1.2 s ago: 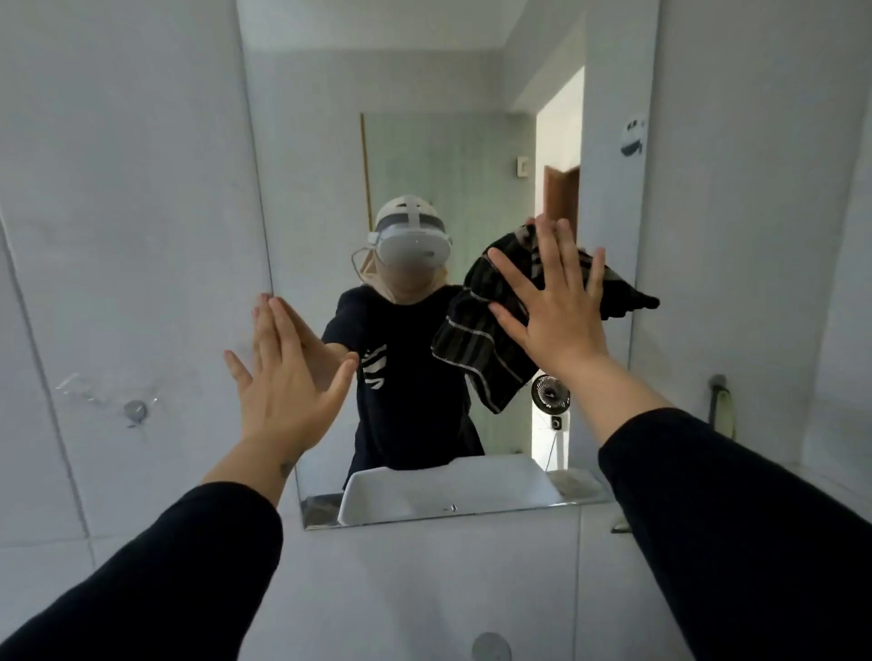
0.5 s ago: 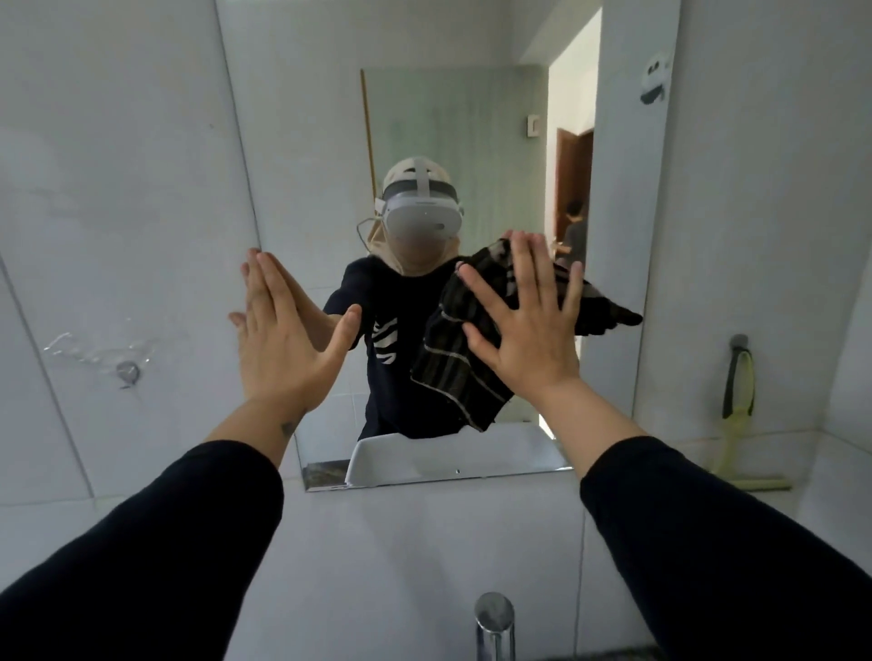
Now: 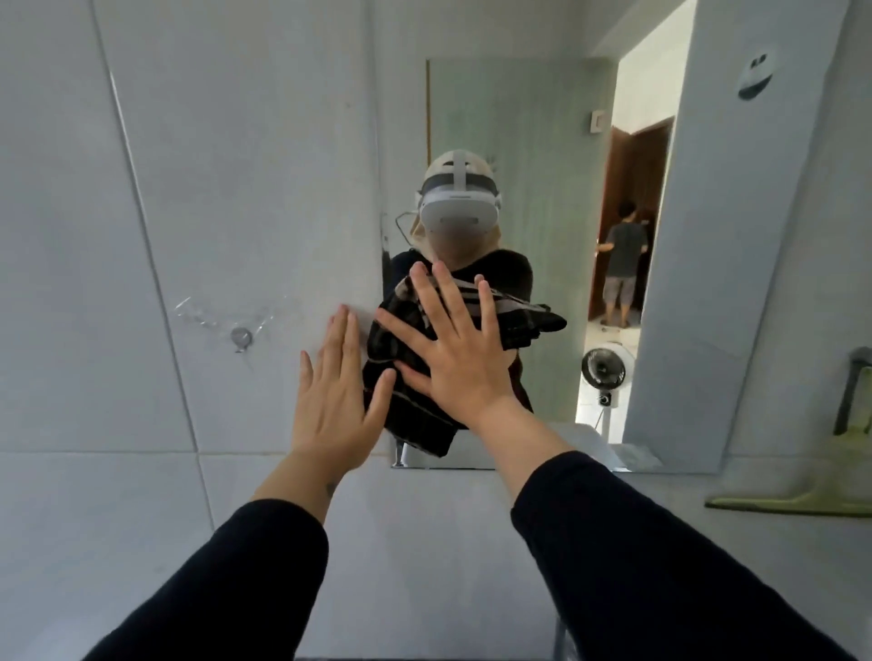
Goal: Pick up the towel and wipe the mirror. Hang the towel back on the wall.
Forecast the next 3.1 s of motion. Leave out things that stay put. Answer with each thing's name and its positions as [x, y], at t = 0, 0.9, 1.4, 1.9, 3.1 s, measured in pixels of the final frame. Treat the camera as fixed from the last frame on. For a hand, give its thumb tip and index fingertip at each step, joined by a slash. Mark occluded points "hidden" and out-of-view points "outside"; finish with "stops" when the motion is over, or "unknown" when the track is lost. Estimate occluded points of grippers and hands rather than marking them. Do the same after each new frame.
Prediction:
dark striped towel: [439, 354] [604, 426] [690, 447] [706, 530] [214, 374]
left hand: [388, 369]/[350, 312] [510, 440]/[465, 374] [628, 473]/[617, 404] [664, 477]/[662, 413] [189, 335]/[201, 304]
right hand: [396, 355]/[384, 297] [564, 428]/[557, 373] [670, 428]/[711, 384] [674, 478]/[673, 422] [247, 306]/[237, 297]

